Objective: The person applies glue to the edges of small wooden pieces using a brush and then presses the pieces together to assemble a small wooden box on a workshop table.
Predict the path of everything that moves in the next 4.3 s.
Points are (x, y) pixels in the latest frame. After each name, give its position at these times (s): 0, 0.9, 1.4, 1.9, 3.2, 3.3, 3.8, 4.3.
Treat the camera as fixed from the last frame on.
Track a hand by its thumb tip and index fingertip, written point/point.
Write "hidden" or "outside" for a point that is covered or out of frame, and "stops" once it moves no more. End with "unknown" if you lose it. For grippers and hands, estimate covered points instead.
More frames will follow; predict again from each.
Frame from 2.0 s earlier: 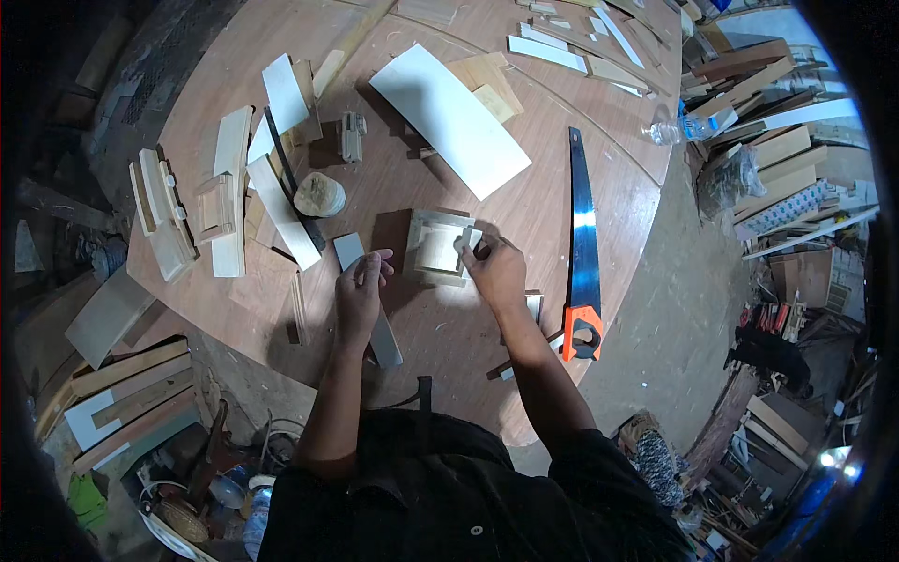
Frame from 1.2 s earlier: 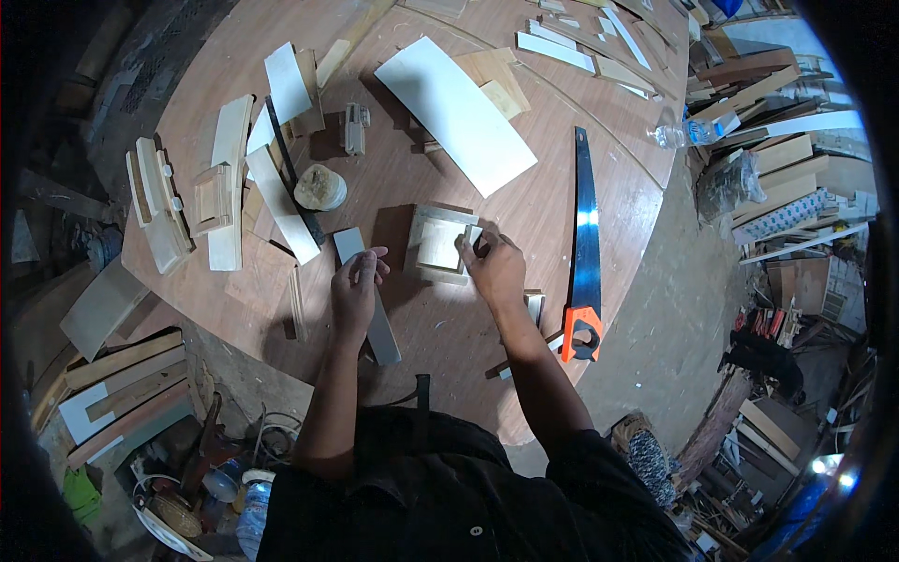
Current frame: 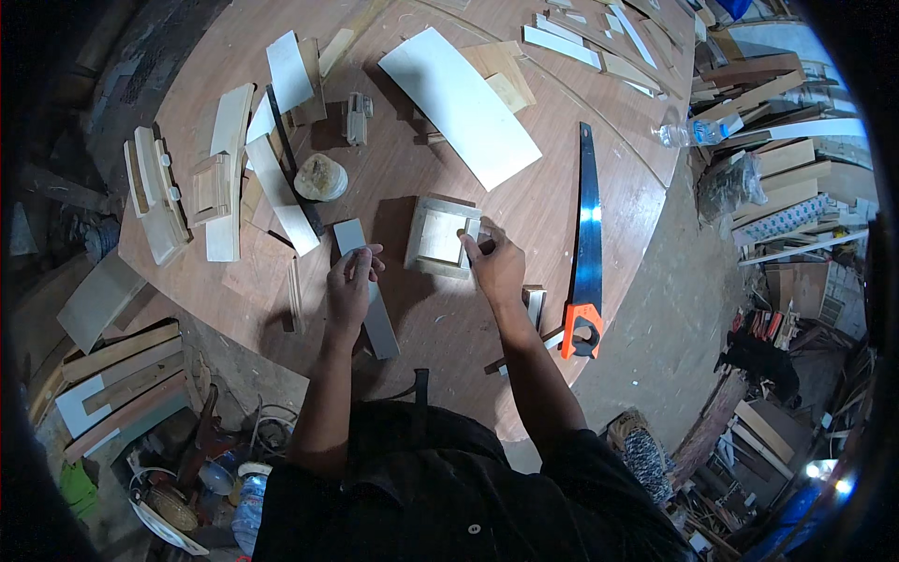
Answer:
small wooden strip: (468, 240) (466, 241) (466, 241) (467, 238) (484, 294) (482, 314) (450, 401) (430, 467)
left hand: (366, 250)/(380, 251) (372, 250)/(383, 250) (372, 250)/(383, 252) (371, 253)/(382, 253) (429, 301)/(435, 290) (454, 327)/(463, 318) (420, 398)/(448, 397) (398, 467)/(425, 451)
right hand: (465, 238)/(485, 228) (469, 239)/(481, 227) (466, 242)/(477, 231) (459, 236)/(481, 224) (508, 288)/(487, 274) (508, 307)/(487, 288) (467, 408)/(464, 390) (444, 481)/(449, 445)

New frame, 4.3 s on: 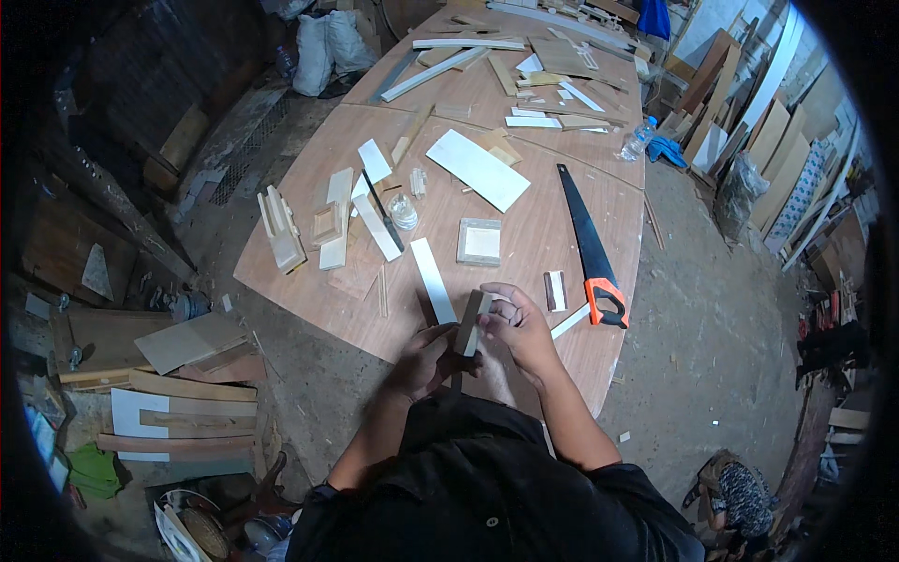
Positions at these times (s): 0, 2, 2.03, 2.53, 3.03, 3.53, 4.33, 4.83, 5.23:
small wooden strip: (472, 323) (359, 253) (362, 251) (390, 236) (395, 231) (376, 240) (397, 246) (443, 289) (452, 297)
glue brush: (402, 209) (408, 204) (408, 204) (413, 204) (414, 201) (414, 192) (437, 259) (488, 316) (502, 309)
left hand: (449, 326)/(471, 328) (361, 250)/(362, 248) (364, 247)/(366, 244) (391, 228)/(396, 225) (393, 224)/(398, 223) (376, 230)/(384, 231) (379, 233)/(404, 239) (424, 276)/(448, 294) (432, 283)/(465, 303)
right hand: (480, 316)/(481, 290) (417, 208)/(415, 202) (417, 209)/(415, 203) (418, 212)/(417, 206) (416, 208)/(415, 202) (429, 191)/(432, 188) (470, 271)/(475, 257) (522, 332)/(528, 318) (539, 325)/(543, 310)

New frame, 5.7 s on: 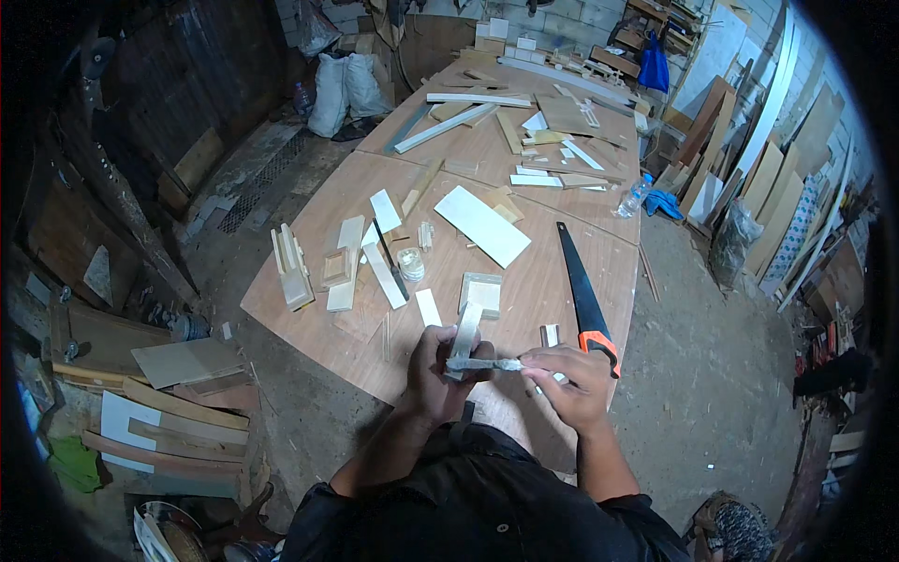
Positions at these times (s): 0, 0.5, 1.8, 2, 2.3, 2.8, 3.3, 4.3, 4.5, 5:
small wooden strip: (464, 340) (466, 337) (457, 352) (456, 350) (453, 350) (445, 355) (444, 361) (421, 379) (400, 385) (399, 338)
glue brush: (499, 365) (503, 357) (494, 373) (497, 372) (497, 380) (487, 392) (483, 390) (488, 403) (478, 403) (438, 388)
left hand: (442, 324)/(468, 347) (449, 321)/(475, 340) (435, 338)/(464, 367) (429, 334)/(460, 357) (434, 337)/(460, 363) (426, 342)/(450, 365) (420, 350)/(451, 376) (396, 374)/(416, 390) (383, 380)/(399, 403) (389, 341)/(403, 347)
right hand: (533, 365)/(532, 355) (536, 368)/(538, 359) (524, 385)/(533, 378) (525, 384)/(535, 377) (521, 389)/(533, 380) (515, 402)/(517, 392) (514, 390)/(508, 386) (511, 401)/(500, 403) (501, 405)/(489, 408) (466, 392)/(460, 383)

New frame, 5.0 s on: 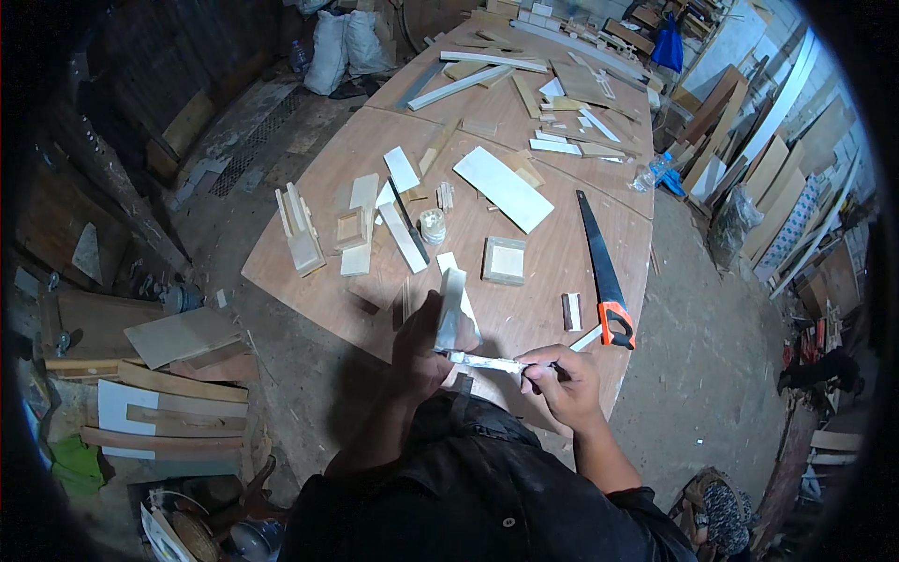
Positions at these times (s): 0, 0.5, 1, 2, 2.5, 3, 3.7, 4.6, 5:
small wooden strip: (449, 311) (432, 282) (436, 259) (439, 246) (442, 250) (439, 241) (443, 247) stops
glue brush: (496, 364) (470, 313) (453, 315) (474, 269) (470, 272) (477, 263) (474, 267) (494, 253) (500, 252)
left hand: (440, 314)/(454, 320) (410, 264)/(440, 269) (424, 235)/(434, 267) (421, 235)/(446, 239) (425, 225)/(440, 243) (433, 221)/(439, 246) (437, 224)/(444, 244) (438, 227)/(452, 246) (436, 227)/(448, 255)
right hand: (526, 367)/(519, 359) (494, 329)/(494, 318) (480, 326)/(485, 313) (492, 292)/(498, 280) (488, 295)/(499, 284) (496, 288)/(503, 280) (491, 288)/(503, 265) (503, 286)/(510, 269) (506, 287)/(516, 269)

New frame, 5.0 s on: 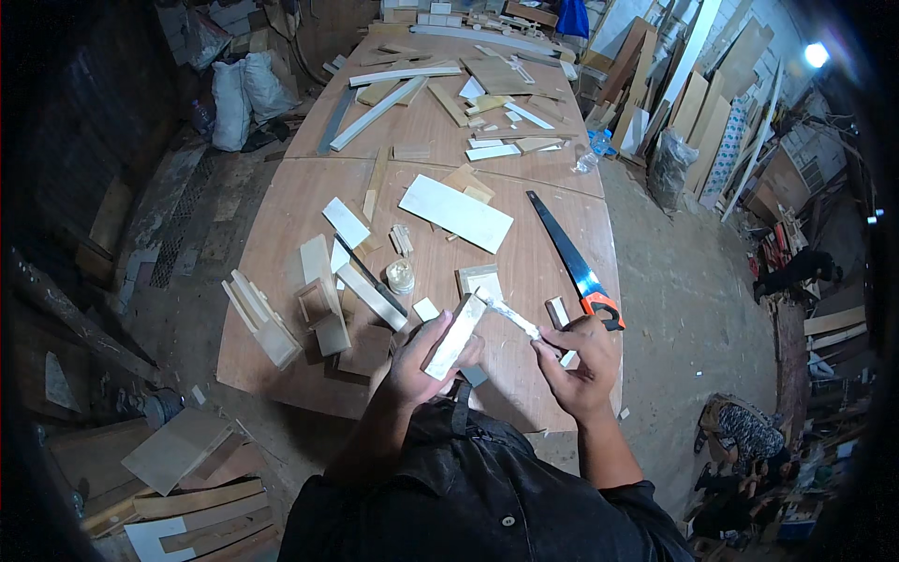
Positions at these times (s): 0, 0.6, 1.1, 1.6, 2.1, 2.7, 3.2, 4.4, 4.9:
small wooden strip: (454, 337) (457, 340) (458, 342) (456, 344) (458, 338) (460, 342) (461, 342) (467, 338) (471, 344)
glue brush: (517, 320) (513, 340) (515, 335) (520, 325) (499, 345) (513, 329) (525, 312) (524, 334) (497, 366)
left hand: (442, 314)/(468, 342) (434, 321)/(457, 325) (444, 310)/(461, 351) (443, 313)/(464, 351) (434, 319)/(471, 323) (435, 316)/(470, 326) (436, 317)/(468, 321) (445, 314)/(482, 318) (458, 336)/(466, 319)
right hand: (532, 352)/(540, 335) (526, 359)/(535, 341) (538, 358)/(541, 341) (547, 346)/(544, 335) (530, 357)/(532, 340) (536, 346)/(543, 328) (543, 345)/(551, 330) (543, 365)/(554, 348) (536, 373)/(542, 361)

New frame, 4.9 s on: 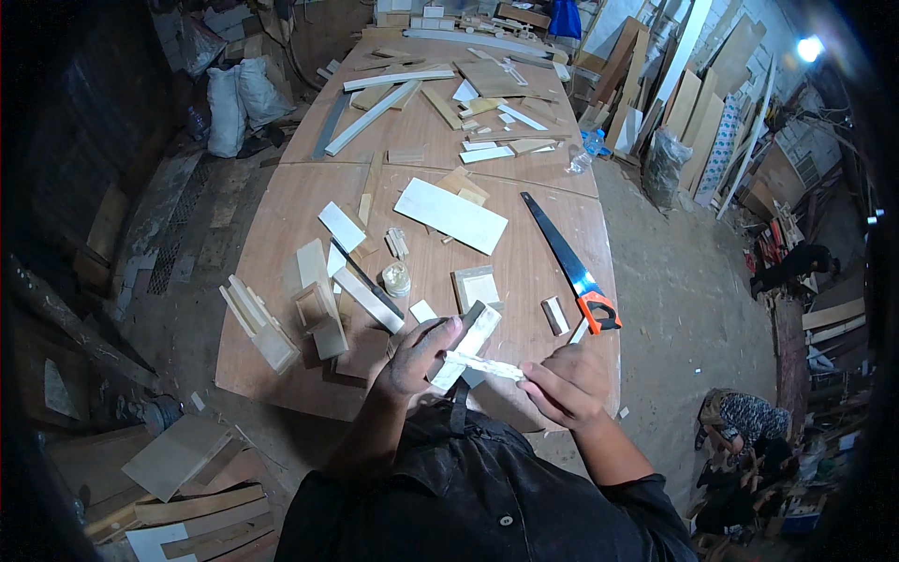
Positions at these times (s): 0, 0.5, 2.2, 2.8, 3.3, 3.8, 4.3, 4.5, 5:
small wooden strip: (465, 346) (459, 351) (453, 351) (458, 343) (451, 338) (447, 329) (442, 324) (441, 322) (464, 336)
glue brush: (490, 367) (516, 331) (514, 347) (499, 362) (506, 341) (476, 377) (473, 357) (482, 357) (479, 373)
left hand: (451, 337)/(459, 320) (439, 328)/(467, 331) (440, 328)/(476, 344) (444, 336)/(461, 330) (427, 312)/(465, 322) (440, 334)/(444, 313) (411, 310)/(447, 328) (404, 313)/(431, 319) (442, 332)/(456, 318)
right hand: (530, 372)/(535, 360) (536, 354)/(544, 339) (542, 359)/(553, 343) (531, 371)/(538, 357) (526, 368)/(532, 351) (520, 375)/(527, 360) (502, 361)/(510, 345) (510, 367)/(519, 349) (512, 376)/(518, 359)

